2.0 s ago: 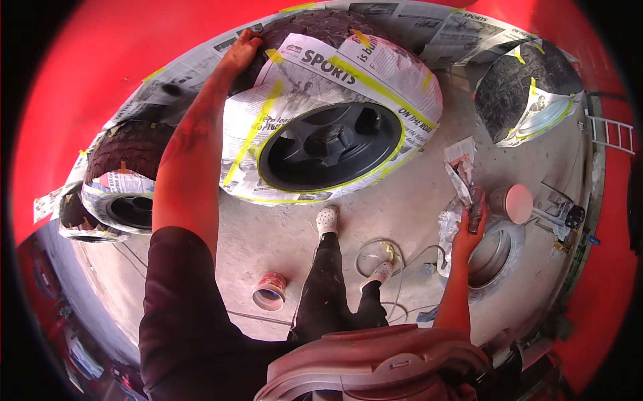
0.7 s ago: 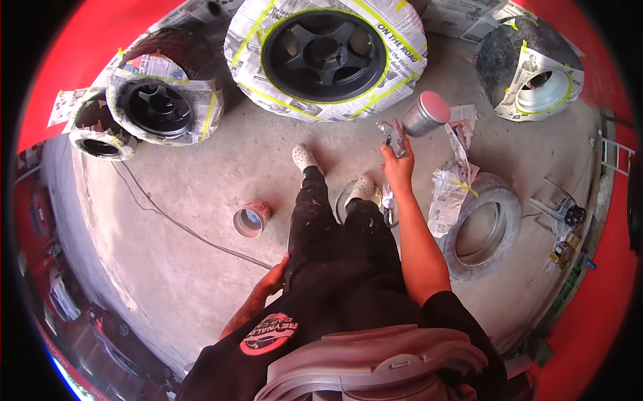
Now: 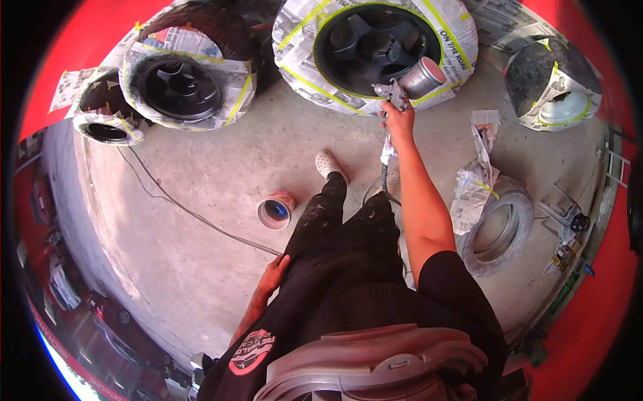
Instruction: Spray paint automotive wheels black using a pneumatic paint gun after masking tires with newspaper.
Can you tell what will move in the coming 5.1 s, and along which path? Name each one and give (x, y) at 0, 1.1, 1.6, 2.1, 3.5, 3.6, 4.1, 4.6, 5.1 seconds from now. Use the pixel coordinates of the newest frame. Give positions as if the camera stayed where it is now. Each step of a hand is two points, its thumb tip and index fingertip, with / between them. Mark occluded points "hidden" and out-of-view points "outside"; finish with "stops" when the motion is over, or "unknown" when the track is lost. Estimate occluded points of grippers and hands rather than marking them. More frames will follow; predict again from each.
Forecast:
metal paint spray gun with cup: (404, 91) (391, 113) (407, 114) (431, 104) (387, 74) (411, 82) (396, 74) (425, 65) (470, 80)
left hand: (288, 256)/(286, 256) (268, 252)/(272, 254) (264, 249)/(268, 251) (258, 249)/(261, 250) (248, 240)/(250, 241) (250, 245)/(251, 245) (244, 235)/(245, 233) (248, 241)/(249, 240) (249, 245)/(252, 245)
right hand: (384, 103)/(391, 96) (375, 129)/(384, 118) (388, 128)/(400, 119) (409, 112)/(429, 99) (365, 84)/(381, 72) (385, 88)/(403, 78) (371, 82)/(388, 73) (400, 72)/(422, 58) (439, 78)/(458, 74)

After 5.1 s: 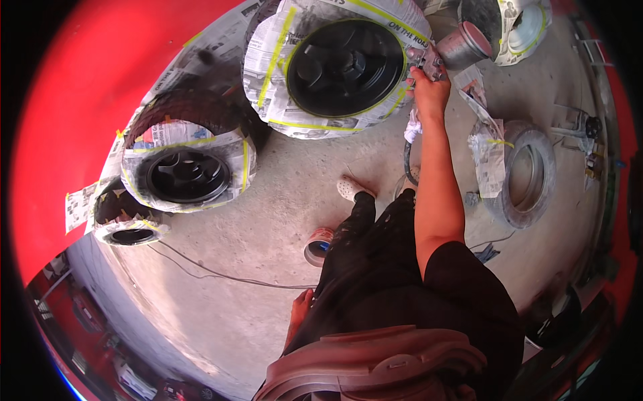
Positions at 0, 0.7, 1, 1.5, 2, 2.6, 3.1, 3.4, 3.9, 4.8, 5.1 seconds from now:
metal paint spray gun with cup: (436, 58) (381, 64) (340, 98) (348, 116) (345, 131) (445, 90) (431, 93) (430, 106) (408, 83) (376, 84) (369, 105)
left hand: (309, 291)/(312, 290) (311, 289)/(311, 287) (314, 290)/(316, 288) (319, 293)/(322, 292) (313, 292)/(314, 290) (308, 294)/(308, 292) (306, 292)/(306, 290) (315, 295)/(315, 294) (330, 290)/(324, 288) (360, 216)/(346, 205) (353, 189)/(341, 181)
right hand: (410, 71)/(423, 58) (355, 81)/(361, 72) (334, 124)/(335, 103) (341, 137)/(344, 117) (341, 152)/(342, 132) (424, 102)/(436, 87) (415, 107)/(425, 89) (409, 115)/(423, 100) (393, 99)/(401, 78) (370, 104)/(370, 85) (367, 119)/(366, 105)

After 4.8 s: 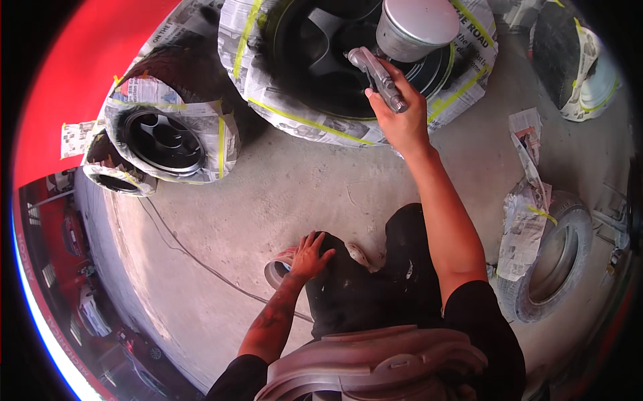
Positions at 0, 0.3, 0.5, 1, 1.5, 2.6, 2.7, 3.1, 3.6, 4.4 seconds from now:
metal paint spray gun with cup: (388, 66) (375, 101) (410, 89) (413, 99) (422, 109) (439, 65) (439, 62) (426, 80) (448, 54) (435, 158)
left hand: (334, 254)/(323, 234) (340, 217)/(330, 202) (341, 210)/(333, 193) (311, 254)/(305, 243) (320, 262)/(313, 250) (320, 269)/(315, 258) (324, 273)/(322, 266) (327, 284)/(327, 281) (326, 281)/(328, 277) (322, 282)/(325, 277)
right hand: (371, 95)/(376, 64) (369, 124)/(370, 99) (384, 111)/(395, 89) (382, 111)/(398, 95) (396, 111)/(416, 100) (437, 89)/(441, 62) (435, 92)/(441, 67) (420, 104)/(431, 84) (437, 83)/(444, 65) (424, 180)/(430, 158)

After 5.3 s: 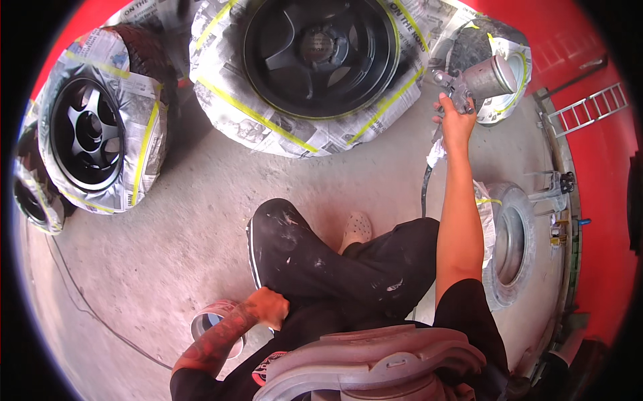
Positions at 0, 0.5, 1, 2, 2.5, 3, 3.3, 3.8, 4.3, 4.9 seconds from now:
metal paint spray gun with cup: (461, 87) (433, 111) (384, 114) (356, 102) (363, 72) (357, 10) (344, 0) (329, 3) (338, 11) (399, 56)
left hand: (273, 324)/(274, 319) (275, 324)/(275, 320) (277, 323)/(278, 318) (276, 322)/(277, 319) (275, 325)/(276, 321) (281, 325)/(282, 321) (286, 326)/(286, 322) (299, 332)/(294, 322) (296, 329)/(293, 322) (278, 333)/(277, 328)
right hand: (442, 94)/(448, 91) (413, 121)/(420, 115) (366, 134)/(373, 119) (328, 110)/(350, 96) (346, 88)/(361, 71) (343, 32)/(345, 26) (342, 23)/(347, 16) (335, 19)/(329, 2) (347, 31)/(340, 12) (382, 72)/(387, 65)

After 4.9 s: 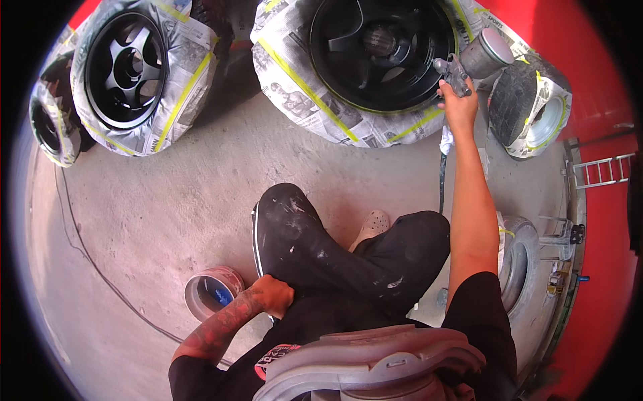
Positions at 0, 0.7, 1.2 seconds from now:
metal paint spray gun with cup: (459, 71) (451, 76) (437, 96)
left hand: (277, 312)/(277, 307) (252, 316)/(248, 317) (250, 313)/(242, 310)
right hand: (441, 82)/(447, 77) (438, 88)/(439, 79) (427, 110)/(432, 96)

